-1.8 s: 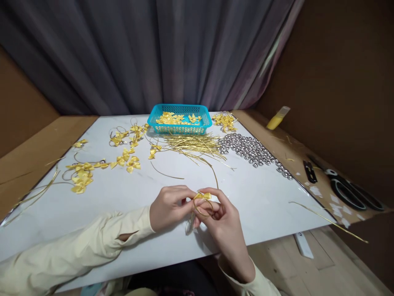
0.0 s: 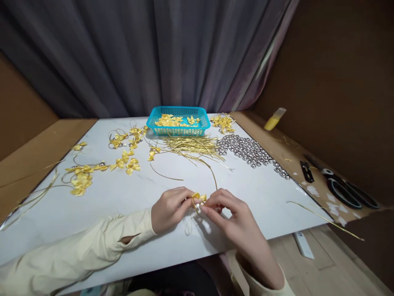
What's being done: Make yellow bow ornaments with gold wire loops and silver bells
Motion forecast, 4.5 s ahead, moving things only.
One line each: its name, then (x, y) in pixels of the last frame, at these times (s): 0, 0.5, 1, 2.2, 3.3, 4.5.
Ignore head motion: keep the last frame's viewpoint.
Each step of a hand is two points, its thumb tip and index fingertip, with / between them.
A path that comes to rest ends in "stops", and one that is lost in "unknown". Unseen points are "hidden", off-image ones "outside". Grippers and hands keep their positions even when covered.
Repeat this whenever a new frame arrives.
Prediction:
yellow bow ornament with gold loop and silver bell: (199, 200) (201, 209) (202, 210) (201, 212) (195, 208) (197, 197)
left hand: (194, 196)/(196, 204) (196, 207)/(199, 212) (197, 210)/(198, 212) (197, 214)/(197, 215) (194, 207)/(198, 209) (197, 194)/(196, 203)
right hand: (202, 205)/(204, 212) (206, 203)/(210, 209) (206, 198)/(210, 205) (201, 226)/(208, 233) (198, 218)/(205, 230) (199, 210)/(193, 211)

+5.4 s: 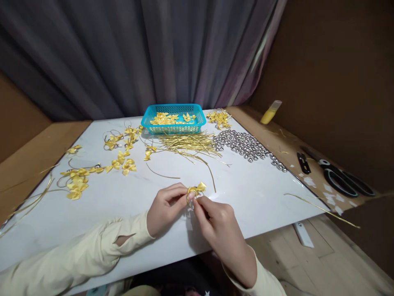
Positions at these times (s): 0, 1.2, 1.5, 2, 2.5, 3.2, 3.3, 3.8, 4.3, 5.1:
yellow bow ornament with gold loop and silver bell: (196, 192) (196, 191) (196, 191) (193, 191) (194, 193) (196, 210) (196, 210) (198, 208) (196, 209) (199, 208)
left hand: (193, 194)/(195, 202) (196, 192)/(194, 201) (194, 191)/(191, 201) (194, 192)/(189, 202) (197, 195)/(193, 204) (197, 206)/(192, 218) (196, 205)/(191, 217) (201, 208)/(197, 218) (200, 206)/(197, 216) (199, 207)/(200, 216)
right hand: (197, 202)/(195, 217) (195, 205)/(197, 220) (194, 204)/(195, 219) (196, 202)/(196, 205) (197, 200)/(198, 201) (195, 199)/(203, 214) (195, 199)/(204, 214) (204, 195)/(212, 213) (197, 199)/(211, 218) (197, 204)/(209, 219)

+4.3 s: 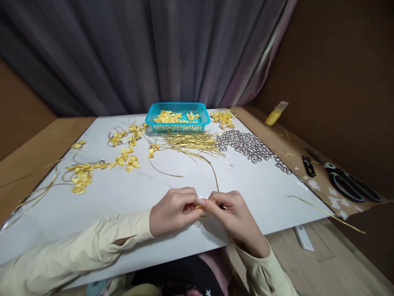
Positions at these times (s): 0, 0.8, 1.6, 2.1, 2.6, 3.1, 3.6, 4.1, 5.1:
yellow bow ornament with gold loop and silver bell: (199, 209) (202, 208) (205, 207) (203, 207) (203, 206) (206, 205) stops
left hand: (203, 206)/(199, 216) (202, 207)/(203, 216) (210, 211)/(201, 217) (208, 212)/(204, 218) (208, 211)/(202, 217) (208, 207)/(206, 217) stops
right hand: (200, 199)/(213, 218) (200, 203)/(211, 220) (210, 201)/(213, 217) (204, 201)/(212, 215) (206, 197)/(214, 213) (209, 196)/(216, 212) (209, 197)/(215, 215) (209, 199)/(207, 212) (212, 197)/(215, 212)

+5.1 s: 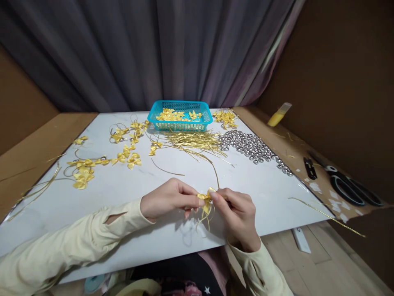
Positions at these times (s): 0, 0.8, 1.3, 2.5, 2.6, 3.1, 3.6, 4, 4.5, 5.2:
yellow bow ornament with gold loop and silver bell: (206, 201) (204, 201) (206, 203) (202, 201) (201, 196) (202, 181) (202, 181) (200, 181) (199, 181) (201, 186)
left hand: (206, 203)/(198, 214) (208, 203)/(199, 213) (210, 205)/(201, 215) (206, 204)/(199, 210) (205, 198)/(198, 204) (204, 183)/(199, 189) (204, 184)/(198, 190) (203, 184)/(199, 190) (202, 184)/(198, 189) (205, 187)/(198, 195)
right hand: (211, 195)/(214, 209) (209, 192)/(207, 204) (213, 188)/(214, 203) (256, 126)/(260, 146) (254, 129)/(258, 149) (229, 174)/(239, 192) (228, 182)/(240, 206) (225, 181)/(235, 204) (224, 181)/(234, 202) (222, 181)/(232, 206)

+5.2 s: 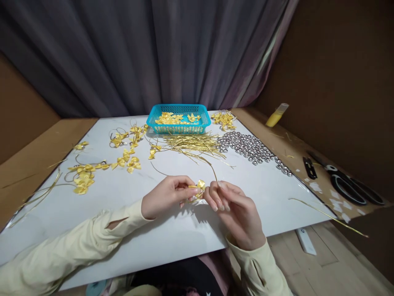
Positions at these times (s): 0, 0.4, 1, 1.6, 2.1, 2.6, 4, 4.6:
yellow bow ornament with gold loop and silver bell: (199, 188) (198, 187) (200, 191) (200, 215) (198, 222) (197, 221) (205, 222) (200, 219)
left hand: (203, 190)/(197, 197) (200, 189)/(196, 197) (203, 192)/(197, 199) (203, 218)/(197, 220) (200, 226)/(196, 226) (195, 224)/(195, 225) (204, 217)/(200, 230) (204, 213)/(199, 227)
right hand: (219, 184)/(230, 208) (223, 181)/(234, 204) (235, 177)/(242, 198) (278, 173)/(271, 196) (307, 145)/(295, 164) (300, 143)/(300, 157) (214, 206)/(204, 202) (206, 215)/(191, 191)

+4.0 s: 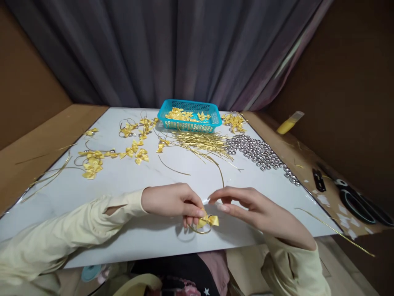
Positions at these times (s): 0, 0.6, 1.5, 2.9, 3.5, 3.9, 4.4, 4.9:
yellow bow ornament with gold loop and silver bell: (207, 221) (204, 218) (209, 208) (209, 207) (207, 207) (207, 209) (210, 210) (211, 207)
left hand: (208, 216)/(202, 229) (208, 212)/(202, 226) (214, 206)/(208, 212) (224, 210)/(210, 214) (218, 208)/(207, 212) (218, 211)/(207, 214) (218, 208)/(210, 214) (218, 202)/(213, 211)
right hand: (220, 206)/(209, 201) (210, 215)/(197, 189) (215, 198)/(216, 177) (214, 203)/(215, 179) (216, 191)/(228, 181) (219, 193)/(232, 184) stops

